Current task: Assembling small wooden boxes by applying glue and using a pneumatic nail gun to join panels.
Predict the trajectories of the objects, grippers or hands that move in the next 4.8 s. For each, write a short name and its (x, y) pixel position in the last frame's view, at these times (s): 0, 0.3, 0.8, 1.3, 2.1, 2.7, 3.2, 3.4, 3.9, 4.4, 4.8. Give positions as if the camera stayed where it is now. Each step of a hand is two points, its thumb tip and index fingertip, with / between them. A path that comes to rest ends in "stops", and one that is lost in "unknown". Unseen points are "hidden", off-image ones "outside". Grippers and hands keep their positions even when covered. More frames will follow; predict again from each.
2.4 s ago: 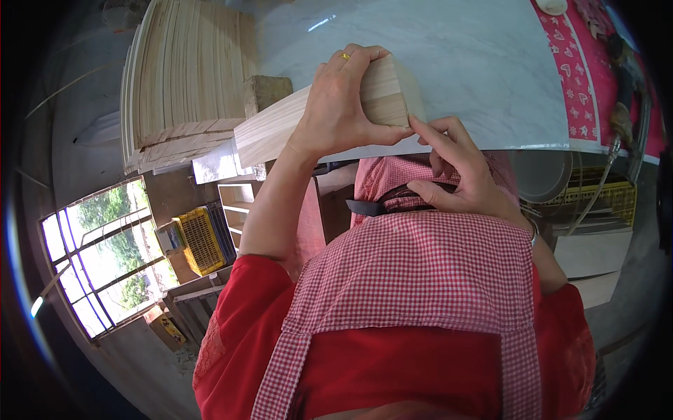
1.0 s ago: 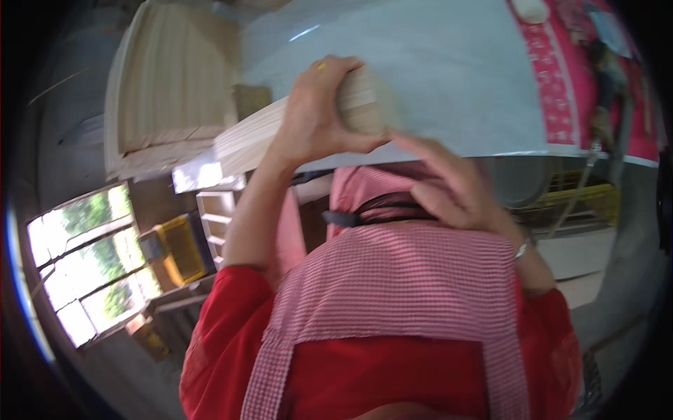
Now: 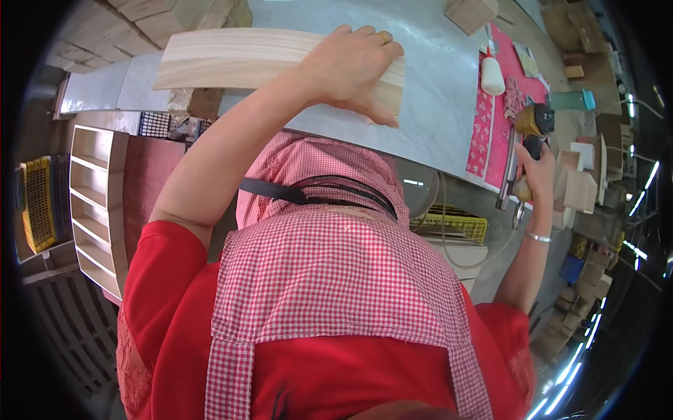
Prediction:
long wooden board with end piece: (282, 61) (284, 53) (280, 56) (282, 54) (282, 57) (282, 60) (325, 31) outside (334, 77) (332, 88) (326, 84)
small wooden end panel: hidden hidden hidden hidden hidden hidden hidden hidden (471, 17) (476, 67) (456, 131)
yellow pneumatic nail gun: (532, 134) (509, 112) (492, 119) (483, 111) (481, 63) (494, 68) (517, 143) (514, 148) (515, 154) stops
right hand: (519, 150)/(525, 153) (504, 138)/(519, 121) (485, 155)/(499, 118) (480, 149)/(492, 114) (479, 93)/(489, 64) (486, 94)/(498, 73) (507, 165)/(522, 153) (503, 162)/(518, 153) (455, 14)/(491, 32) (466, 66)/(483, 78) (444, 136)/(457, 126)

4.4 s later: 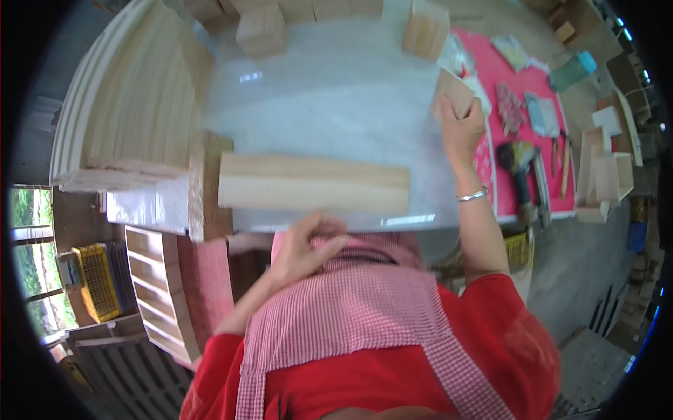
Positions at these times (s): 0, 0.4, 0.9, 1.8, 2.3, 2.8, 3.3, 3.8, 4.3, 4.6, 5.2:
long wooden board with end piece: (313, 185) (313, 177) (303, 158) (310, 165) (311, 166) (311, 166) (311, 164) (308, 163) (305, 163) (311, 162) (316, 167)
small wooden end panel: (453, 94) (448, 178) (410, 168) (398, 170) (398, 171) (400, 175) (411, 177) (408, 176) (409, 176) (419, 178) (413, 173)
left hand: (344, 242)/(340, 224) (400, 206)/(405, 157) (394, 197)/(407, 135) (399, 201)/(409, 140) (399, 202)/(410, 140) (396, 202)/(407, 141) (394, 203)/(405, 140) (397, 204)/(401, 138) (389, 198)/(400, 139) (394, 196)/(406, 140) (399, 196)/(407, 142)
right hand: (442, 99)/(466, 103) (438, 188)/(447, 172) (400, 184)/(419, 154) (387, 192)/(408, 157) (389, 192)/(409, 158) (389, 196)/(413, 152) (412, 219)/(426, 170) (398, 224)/(419, 196) (393, 228)/(423, 187) (401, 214)/(432, 156) (517, 182)/(526, 179)

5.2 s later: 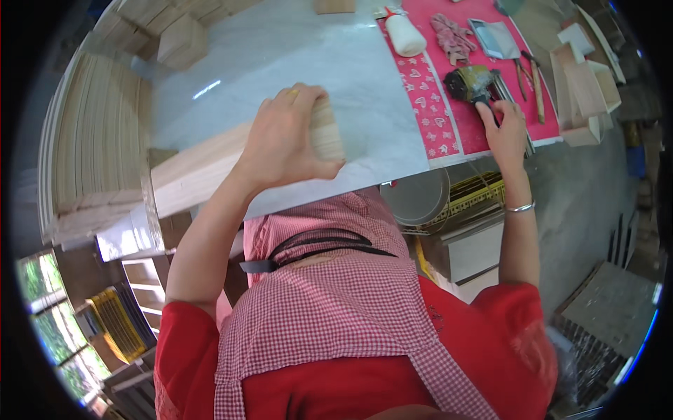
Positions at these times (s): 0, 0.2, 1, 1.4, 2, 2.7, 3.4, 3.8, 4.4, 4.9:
long wooden board with end piece: (242, 152) (232, 163) (225, 162) (226, 162) (220, 164) (220, 165) (243, 176) (270, 165) stops
small wooden end panel: (339, 128) (324, 137) (334, 160) (336, 162) (329, 135) (329, 137) (290, 108) (342, 117) (343, 127) (343, 127)
yellow pneumatic nail gun: (478, 92) (479, 90) (396, 135) (370, 142) (342, 93) (313, 87) (472, 88) (452, 106) stops
white glue bottle with red nozzle: (404, 33) (404, 33) (404, 33) (404, 33) (404, 33) (404, 33) (404, 33) (402, 30) (387, 32) (220, 184)
left hand: (331, 157)/(322, 98) (342, 150)/(327, 92) (353, 147)/(337, 91) (353, 147)/(337, 93) (360, 150)/(321, 99) (361, 153)/(322, 102) (303, 174)/(298, 167) (322, 169)/(302, 138) (344, 149)/(327, 112) (334, 143)/(317, 113)
right hand: (480, 112)/(491, 106) (481, 111)/(496, 93) (449, 152)/(453, 105) (440, 151)/(442, 100) (424, 91)/(420, 56) (414, 79)/(417, 45) (489, 114)/(496, 89) (410, 48)/(430, 32) (414, 40)/(420, 29) (248, 181)/(248, 120)

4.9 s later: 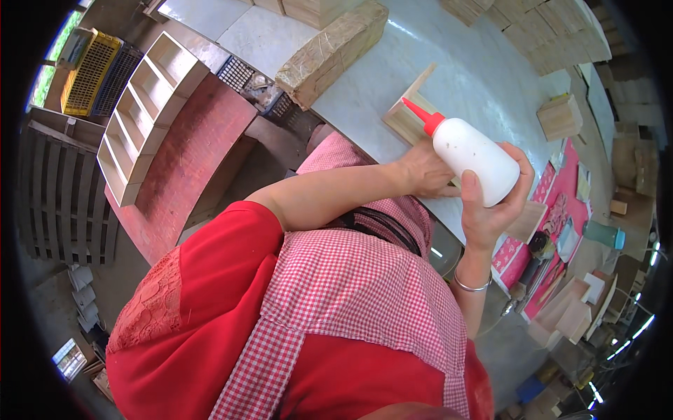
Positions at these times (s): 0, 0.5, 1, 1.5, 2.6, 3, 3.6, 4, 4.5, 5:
white glue bottle with red nozzle: (473, 157) (481, 146) (498, 117) (554, 181) (560, 270) (563, 262) (564, 208) (544, 181) (549, 185) (549, 185)
right hand: (466, 172)/(507, 147) (465, 162)/(512, 139) (480, 126)/(524, 111) (548, 199)/(564, 177) (548, 270)/(567, 263) (553, 260)/(572, 255) (549, 215)/(560, 225) (545, 184)/(551, 193) (543, 217)/(547, 221) (537, 228)/(541, 230)

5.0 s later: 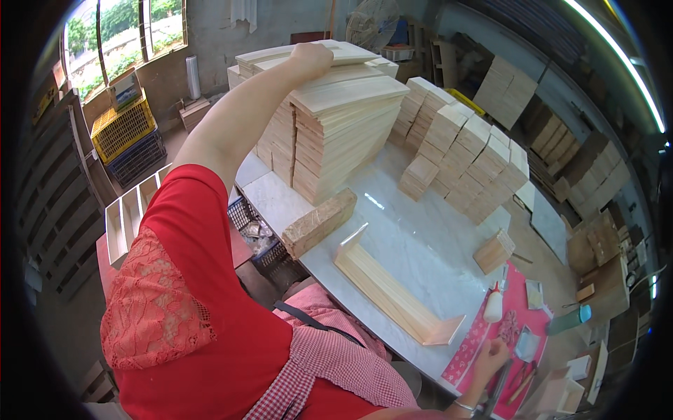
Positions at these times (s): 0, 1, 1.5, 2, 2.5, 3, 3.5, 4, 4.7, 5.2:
long wooden board with end piece: (387, 294) (387, 294) (387, 294) (411, 311) (403, 313) hidden hidden hidden hidden hidden
small wooden end panel: (443, 331) (443, 331) (443, 331) (447, 325) (426, 316) (425, 321) (426, 321) (425, 322) (438, 322) (433, 324)
long pale wooden board: (324, 60) (463, 238) (419, 273) (390, 272) (393, 277) stops
left hand: (322, 67)/(314, 64) (452, 200)/(451, 170) (435, 322)/(482, 286) (403, 320)/(439, 281) (410, 328)/(442, 288) (413, 334)/(443, 299) (412, 333)/(443, 299) (410, 332)/(441, 298) (411, 331)/(441, 296) (409, 326)/(441, 298)
right hand: (488, 343)/(494, 343) (516, 289)/(509, 278) (464, 322)/(466, 309) (416, 342)/(451, 313) (399, 334)/(432, 304) (399, 337)/(433, 304) (399, 336)/(433, 304) (400, 335)/(432, 305) (386, 351)/(427, 334) (405, 337)/(442, 320)

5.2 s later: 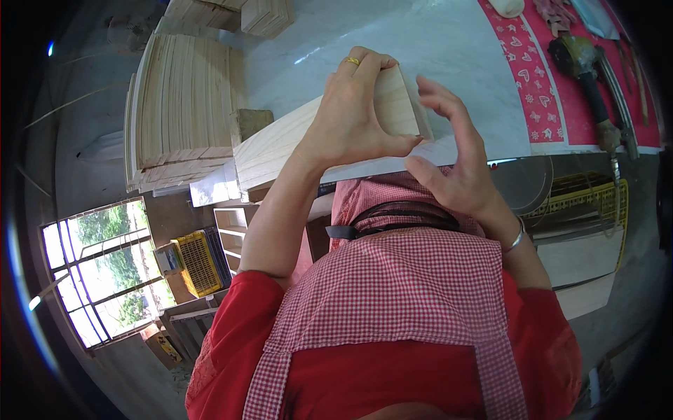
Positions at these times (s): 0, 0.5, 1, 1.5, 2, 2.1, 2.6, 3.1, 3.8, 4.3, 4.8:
long wooden board with end piece: hidden (264, 187) (318, 168) (327, 159) (323, 158) (324, 159) (322, 160) (321, 163) (314, 169) (371, 142) (386, 123)
small wooden end panel: (420, 105) (416, 101) (429, 133) (432, 126) (434, 127) (434, 129) (432, 129) (428, 135) (417, 142) (452, 108) hidden
yellow pneumatic nail gun: (586, 73) (586, 73) (590, 66) (593, 40) (530, 68) (526, 64) (515, 63) outside outside (610, 48) (595, 21)
long pale wooden board: (316, 126) (318, 131) (321, 128) (323, 114) (325, 110) (326, 111) (324, 112) (321, 120) (314, 126) (340, 108) (367, 83)
left hand: (408, 133)/(393, 65) (414, 132)/(394, 63) (428, 121)/(407, 56) (436, 112)/(408, 49) (440, 111)/(411, 48) (440, 109)/(411, 49) (444, 112)/(411, 55) (443, 122)/(399, 72) (445, 130)/(402, 74) (377, 148)/(360, 123) (399, 188)/(388, 147)
right hand: (402, 160)/(422, 91) (444, 204)/(453, 133) (601, 114)/(614, 83) (599, 83)/(605, 72) (537, 135)/(530, 56) (533, 134)/(527, 56) (526, 120)/(513, 51) (491, 44)/outside (497, 44)/(500, 4) (615, 95)/(617, 73) (600, 67)/(606, 50)

